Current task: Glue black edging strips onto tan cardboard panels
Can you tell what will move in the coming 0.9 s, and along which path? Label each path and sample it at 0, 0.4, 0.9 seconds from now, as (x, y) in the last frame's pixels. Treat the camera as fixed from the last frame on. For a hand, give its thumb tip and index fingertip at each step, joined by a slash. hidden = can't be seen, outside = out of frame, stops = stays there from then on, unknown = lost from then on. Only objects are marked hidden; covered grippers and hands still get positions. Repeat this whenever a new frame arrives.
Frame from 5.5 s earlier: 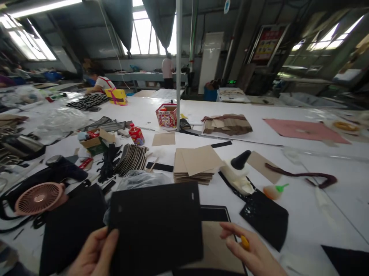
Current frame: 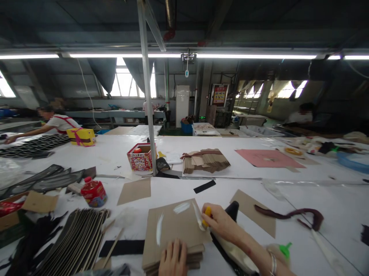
yellow-handled glue brush: (205, 219) (252, 239) (284, 271)
right hand: (204, 213)/(205, 218) (251, 228)/(249, 234) (280, 251)/(281, 262)

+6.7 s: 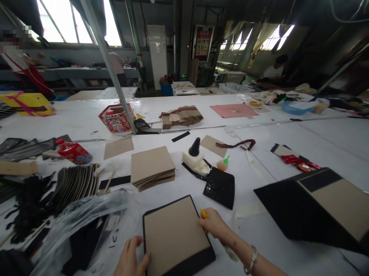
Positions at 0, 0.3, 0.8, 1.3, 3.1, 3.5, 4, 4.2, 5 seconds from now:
yellow-handled glue brush: (204, 215) (204, 214) (202, 215) (188, 197) hidden (190, 212) (154, 219) (152, 219) (125, 220)
black edging strip: hidden hidden hidden hidden (89, 234) (107, 242) (103, 242) (104, 240) (94, 249)
right hand: (203, 223)/(202, 226) (203, 223)/(202, 227) (201, 220)/(204, 225) (179, 199)/(184, 205) unknown

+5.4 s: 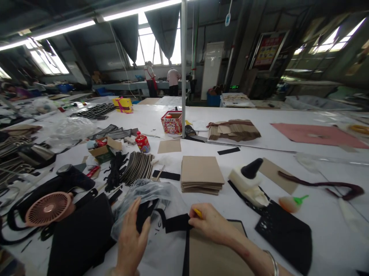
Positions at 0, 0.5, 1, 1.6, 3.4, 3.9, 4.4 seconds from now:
yellow-handled glue brush: (198, 213) (246, 217) (258, 232) (250, 227) hidden hidden (273, 267)
black edging strip: (178, 223) (205, 228) (218, 232) (215, 227) hidden (218, 227) hidden
black rectangular panel: (82, 235) (82, 235) (82, 235) (82, 235) (77, 238) (136, 242) (215, 247)
left hand: (150, 218)/(144, 201) (192, 228)/(185, 232) (200, 222)/(192, 232) (196, 219)/(192, 231) (91, 264)/(91, 246) unknown
right hand: (192, 222)/(193, 224) (235, 221)/(238, 225) (247, 232)/(252, 239) (242, 228)/(247, 234) unknown

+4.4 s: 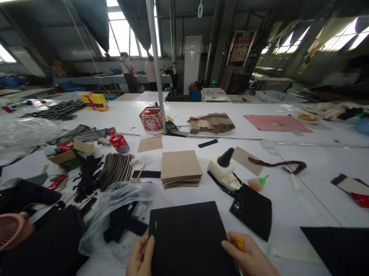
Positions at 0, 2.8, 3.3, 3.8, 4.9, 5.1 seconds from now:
yellow-handled glue brush: (239, 244) (248, 187) (202, 196) (195, 160) (190, 147) (194, 149)
black rectangular panel: (187, 240) (205, 216) stops
right hand: (223, 241)/(231, 252) (248, 186)/(247, 182) (206, 191)/(206, 190) (197, 156)/(201, 155) (192, 140)/(194, 142) (194, 148)/(195, 148)

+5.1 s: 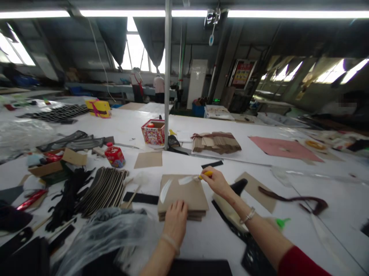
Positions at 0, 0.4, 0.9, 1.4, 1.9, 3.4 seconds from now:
yellow-handled glue brush: (202, 176) (227, 204) (290, 257) outside outside (219, 215)
tan cardboard panel: (182, 192) (182, 192) (182, 192) (184, 191) (184, 194) (183, 181)
left hand: (184, 213)/(187, 207) (186, 211)/(187, 206) (185, 212)/(185, 210) (189, 212)/(187, 208) (190, 215)/(188, 209) (184, 194)/(187, 195)
right hand: (203, 175)/(204, 176) (225, 202)/(225, 205) (301, 252)/(296, 250) (295, 262)/(297, 273) (277, 263)/outside (219, 208)/(217, 212)

